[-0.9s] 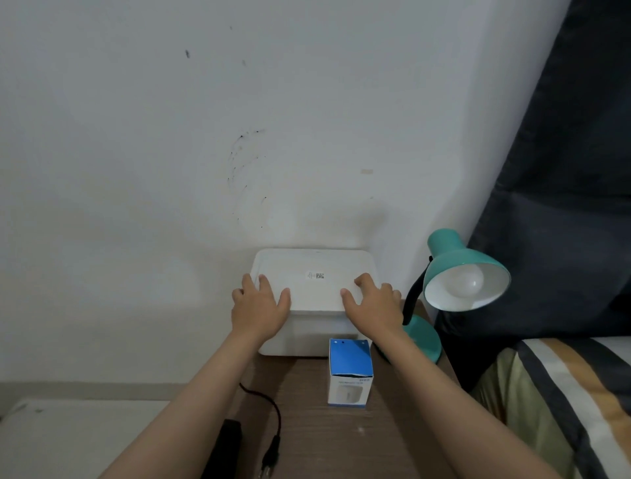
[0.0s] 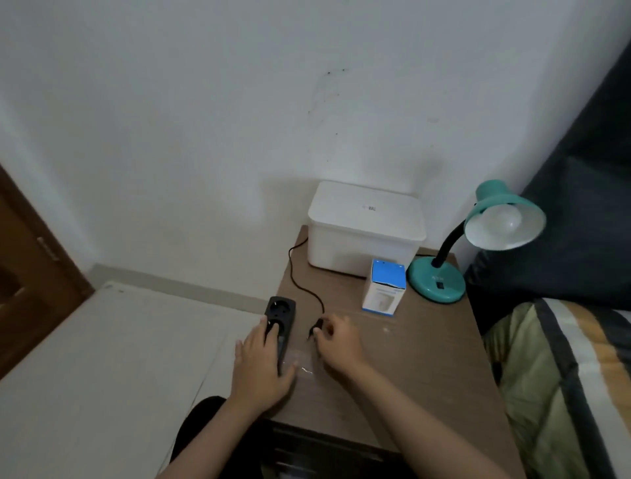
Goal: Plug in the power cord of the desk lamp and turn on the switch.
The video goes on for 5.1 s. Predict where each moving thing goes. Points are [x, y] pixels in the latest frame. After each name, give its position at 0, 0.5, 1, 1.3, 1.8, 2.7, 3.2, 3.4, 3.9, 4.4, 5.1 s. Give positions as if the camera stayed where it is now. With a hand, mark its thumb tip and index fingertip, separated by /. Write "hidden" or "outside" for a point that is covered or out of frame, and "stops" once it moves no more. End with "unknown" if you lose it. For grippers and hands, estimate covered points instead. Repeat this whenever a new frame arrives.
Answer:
black lamp plug with cord: [317, 327] [317, 333] [316, 327] [304, 312] [282, 307] [280, 308] stops
left hand: [298, 360]/[276, 324] [296, 359]/[274, 322] [296, 356]/[274, 321] [297, 357]/[275, 321] [296, 358]/[273, 322] [283, 362]/[271, 336] [335, 375]/[324, 342] [407, 354]/[403, 324] [433, 309]/[420, 284] stops
right hand: [316, 328]/[319, 319] [315, 334]/[314, 327] [304, 318]/[312, 307] [298, 297]/[306, 296] [280, 306]/[282, 301] [276, 309]/[280, 303] [368, 335]/[366, 331] [436, 319]/[434, 315] [442, 297]/[438, 282] stops

